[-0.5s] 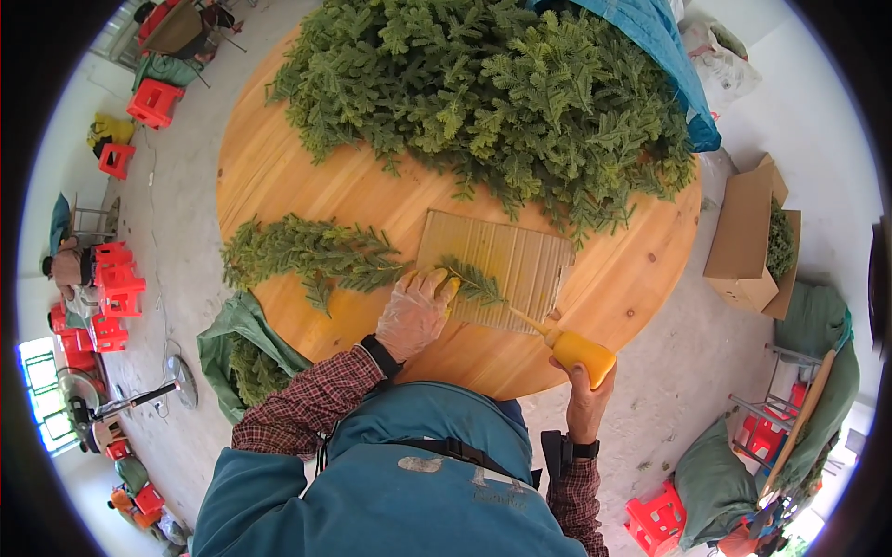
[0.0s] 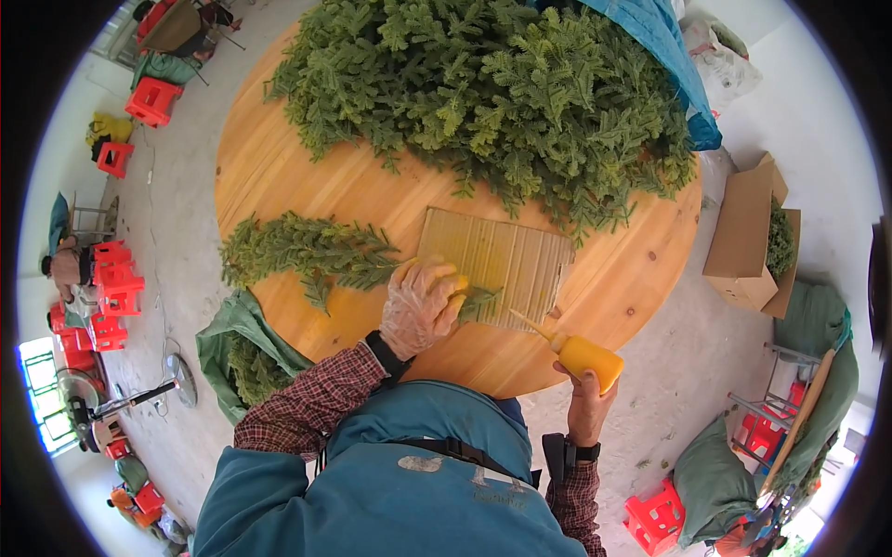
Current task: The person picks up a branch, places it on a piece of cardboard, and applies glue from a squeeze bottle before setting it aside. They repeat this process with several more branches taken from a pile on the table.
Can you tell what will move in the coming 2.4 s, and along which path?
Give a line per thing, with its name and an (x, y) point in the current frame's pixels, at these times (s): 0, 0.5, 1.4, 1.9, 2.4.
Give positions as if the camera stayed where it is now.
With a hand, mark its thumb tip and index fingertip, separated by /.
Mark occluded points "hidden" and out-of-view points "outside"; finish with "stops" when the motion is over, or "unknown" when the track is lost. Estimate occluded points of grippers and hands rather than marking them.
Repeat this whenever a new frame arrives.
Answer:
left hand: (455, 302)/(462, 279) (459, 314)/(473, 293) (463, 322)/(480, 298) (463, 321)/(475, 294) (444, 310)/(444, 286)
right hand: (589, 369)/(594, 350) (578, 366)/(588, 348) (574, 356)/(583, 337) (590, 358)/(600, 342) (591, 369)/(595, 344)

